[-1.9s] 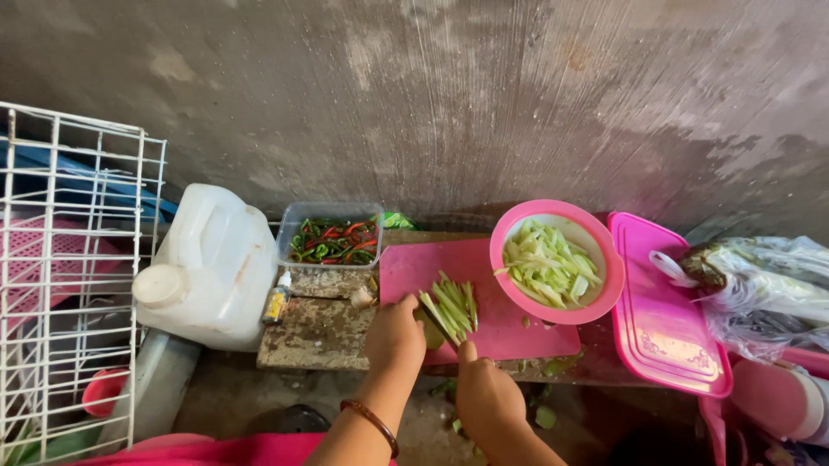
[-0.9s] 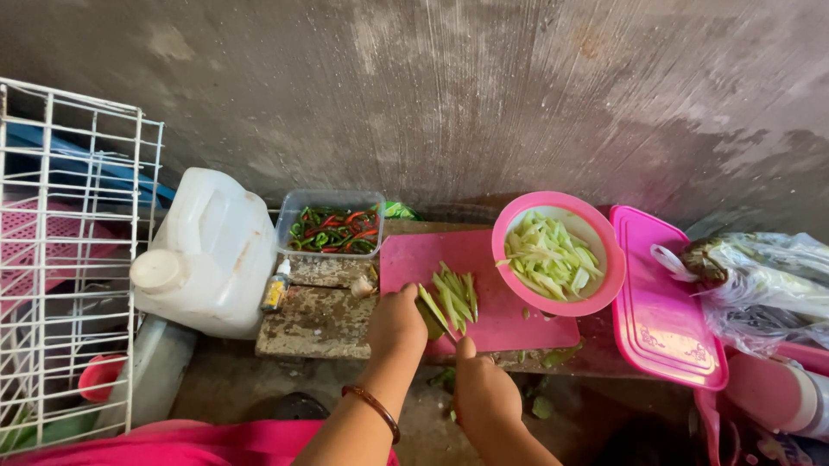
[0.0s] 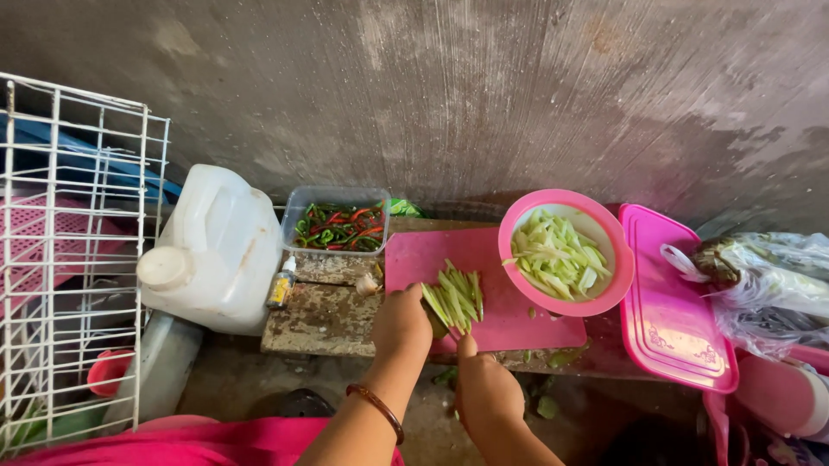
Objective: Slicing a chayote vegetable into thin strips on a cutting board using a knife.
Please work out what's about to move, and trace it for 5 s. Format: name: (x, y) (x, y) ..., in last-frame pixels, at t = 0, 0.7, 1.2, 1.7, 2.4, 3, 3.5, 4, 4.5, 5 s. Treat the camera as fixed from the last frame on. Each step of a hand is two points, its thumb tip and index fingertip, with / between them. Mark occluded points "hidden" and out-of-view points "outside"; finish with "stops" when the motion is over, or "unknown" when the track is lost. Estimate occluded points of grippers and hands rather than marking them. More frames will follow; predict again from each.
left hand: (412, 296)/(413, 301) (415, 306)/(415, 301) (414, 308)/(413, 305) (419, 314)/(414, 305) (410, 308)/(410, 305) (417, 313)/(414, 309) (419, 318)/(415, 308) (414, 317)/(414, 311) (415, 314)/(410, 312) (417, 321)/(411, 317)
right hand: (466, 387)/(473, 350) (470, 390)/(474, 357) (471, 382)/(472, 361) (471, 391)/(475, 359) (466, 395)/(469, 363) (460, 399)/(470, 367) (473, 386)/(477, 356) (459, 395)/(465, 360) (473, 385)/(474, 361) (471, 397)/(476, 361)

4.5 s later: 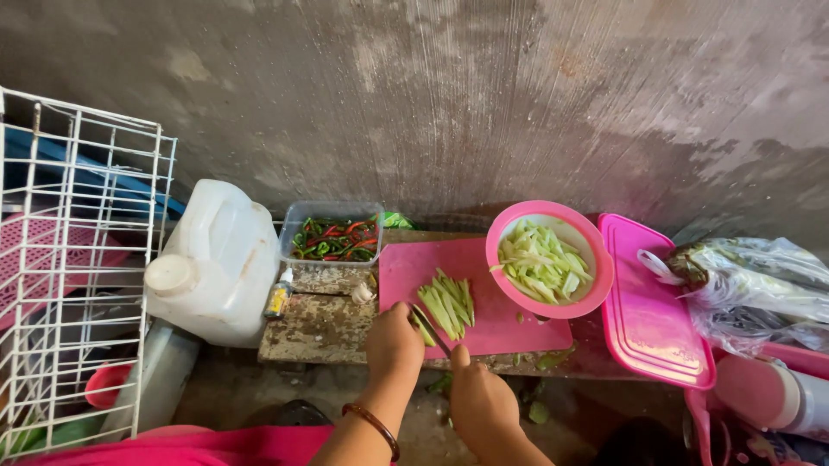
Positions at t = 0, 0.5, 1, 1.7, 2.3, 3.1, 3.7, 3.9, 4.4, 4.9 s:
right hand: (467, 390)/(468, 367) (465, 402)/(470, 367) (452, 399)/(459, 370) (459, 407)/(464, 372) (454, 408)/(460, 377) (462, 385)/(463, 361) (465, 397)/(471, 362) (462, 396)/(465, 366) (460, 390)/(463, 369) (462, 401)/(465, 368)

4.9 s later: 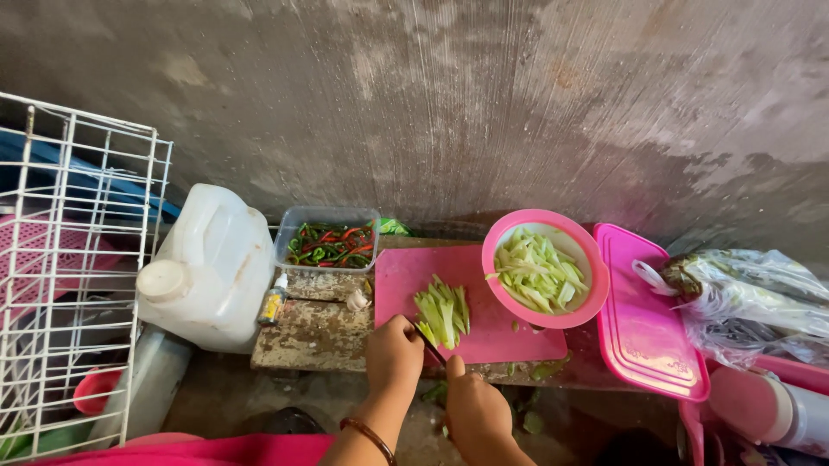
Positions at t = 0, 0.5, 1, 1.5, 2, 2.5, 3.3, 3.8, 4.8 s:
kitchen knife with wooden handle: (442, 360) (458, 354) (462, 360) (527, 375) (492, 325) (495, 335) stops
pile of chayote strips: (443, 312) (443, 312) (443, 312) (443, 312) (443, 312) (427, 312) (409, 320) (424, 311) (524, 269)
left hand: (416, 330)/(413, 329) (410, 324)/(410, 310) (428, 338)/(438, 336) (414, 331)/(435, 311) (403, 341)/(384, 305) (394, 346)/(387, 303) (393, 334)/(386, 300) (398, 355)/(389, 295) (399, 354)/(384, 294)
right hand: (459, 409)/(463, 376) (462, 370)/(472, 361) (472, 375)/(477, 364) (519, 385)/(532, 373) (493, 360)/(503, 319) (405, 340)/(443, 288) (422, 317)/(417, 299) (418, 300)/(422, 291) (556, 227)/(559, 223)

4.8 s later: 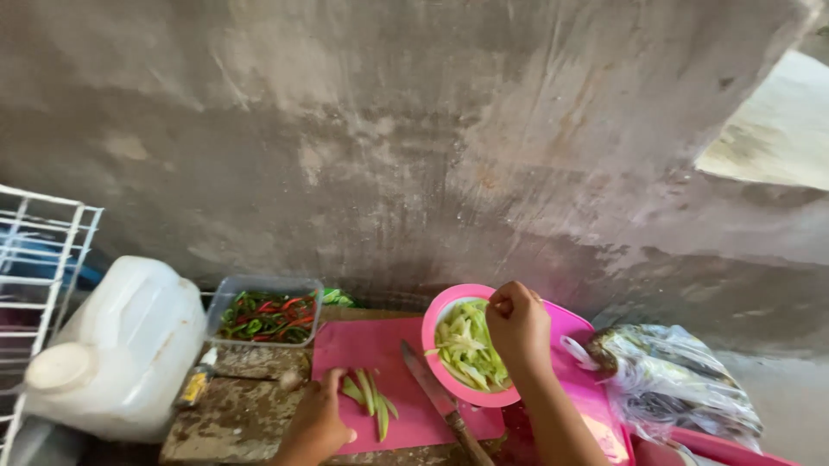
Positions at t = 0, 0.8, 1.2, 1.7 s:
small bunch of chayote strips: (369, 397) (353, 396) (369, 394) (502, 326)
left hand: (351, 437)/(337, 372) (337, 414)/(333, 382) (346, 438)/(336, 380) (357, 442)/(339, 381)
right hand: (496, 307)/(498, 303) (349, 396)/(352, 383) (360, 398)/(372, 383) (484, 329)/(495, 317)

